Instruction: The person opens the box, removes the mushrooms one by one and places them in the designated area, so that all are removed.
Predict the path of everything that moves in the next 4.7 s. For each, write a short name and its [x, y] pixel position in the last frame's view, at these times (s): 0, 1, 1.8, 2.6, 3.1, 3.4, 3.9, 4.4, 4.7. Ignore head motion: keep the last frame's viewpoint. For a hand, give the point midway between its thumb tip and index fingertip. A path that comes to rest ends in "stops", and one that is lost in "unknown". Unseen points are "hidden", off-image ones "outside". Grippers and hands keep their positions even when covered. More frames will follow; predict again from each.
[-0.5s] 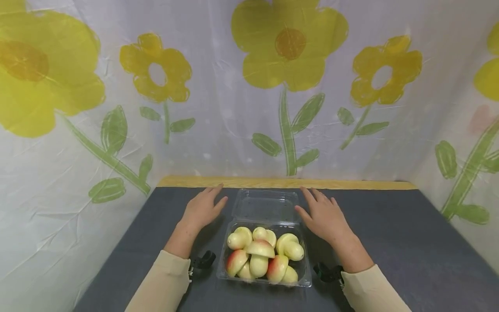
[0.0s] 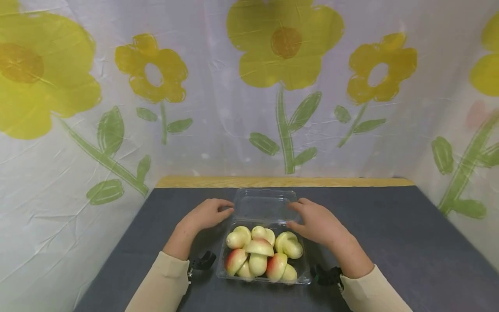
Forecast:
pale yellow toy mushroom with red-tinted cap: [288, 245] [286, 249] [287, 246] [293, 231] [296, 227] [300, 224] [305, 220] [307, 222] [307, 224]
left hand: [230, 209] [235, 219] stops
right hand: [282, 218] [279, 243] [279, 239] [290, 226] [294, 222] [297, 218] [303, 216] stops

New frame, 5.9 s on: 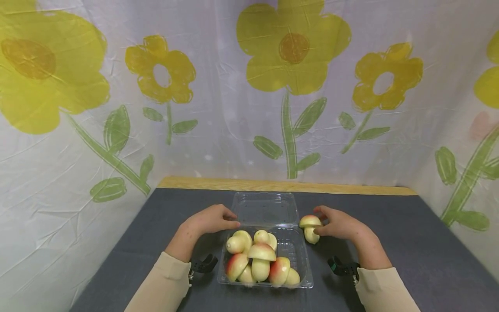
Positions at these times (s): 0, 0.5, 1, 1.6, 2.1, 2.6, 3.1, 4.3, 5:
pale yellow toy mushroom with red-tinted cap: [261, 261] [261, 261] [261, 261] [261, 261] [261, 261] [261, 261] [261, 260] [271, 247] [285, 235]
right hand: [308, 221] [302, 218] [290, 220] [271, 235] [263, 249] [261, 256] [261, 255] [271, 241] [284, 230]

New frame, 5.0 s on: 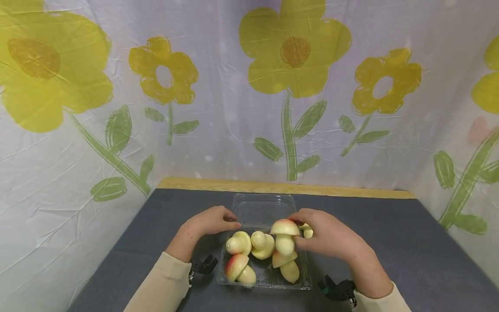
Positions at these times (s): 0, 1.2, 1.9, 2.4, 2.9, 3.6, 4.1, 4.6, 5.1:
pale yellow toy mushroom with red-tinted cap: [285, 236] [311, 218] [330, 216] [336, 223] [336, 226] stops
right hand: [284, 231] [311, 215] [329, 213] [336, 218] unknown

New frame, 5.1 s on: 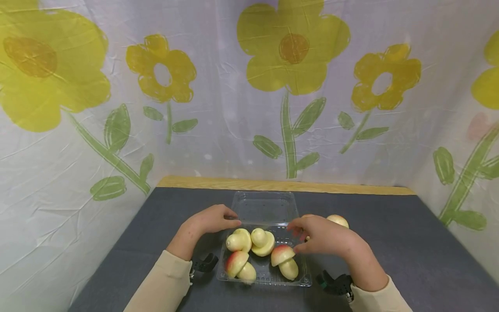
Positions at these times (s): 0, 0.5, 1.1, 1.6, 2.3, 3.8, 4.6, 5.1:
pale yellow toy mushroom with red-tinted cap: [285, 261] [280, 265] [279, 265] [282, 253] [293, 238] [337, 219] [360, 222] [362, 230]
right hand: [285, 241] [277, 261] [276, 259] [281, 248] [290, 233] [333, 216] [360, 217] [362, 223]

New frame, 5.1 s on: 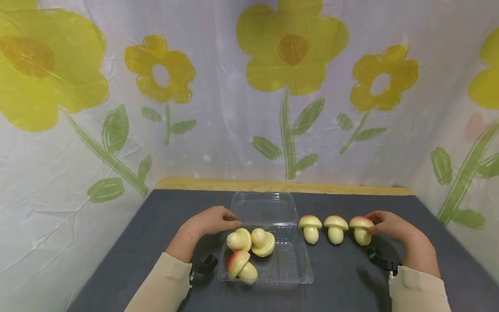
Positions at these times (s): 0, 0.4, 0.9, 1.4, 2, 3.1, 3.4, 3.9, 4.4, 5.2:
right hand: [361, 223] [360, 225] [358, 222] [351, 212] [318, 207] [273, 230] [267, 239] [262, 243] stops

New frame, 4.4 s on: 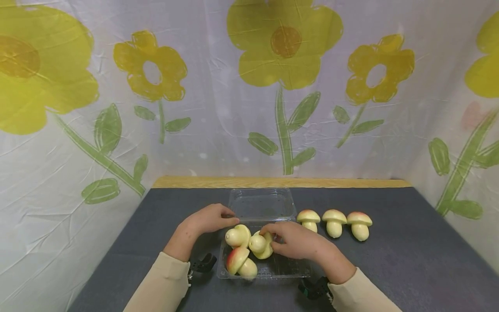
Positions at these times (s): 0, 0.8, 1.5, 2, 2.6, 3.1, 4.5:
pale yellow toy mushroom: [260, 244] [263, 244] [282, 238] [290, 240] [306, 237] [319, 237] [313, 251]
right hand: [259, 239] [260, 240] [279, 231] [286, 233] [305, 234] [317, 232] [311, 243]

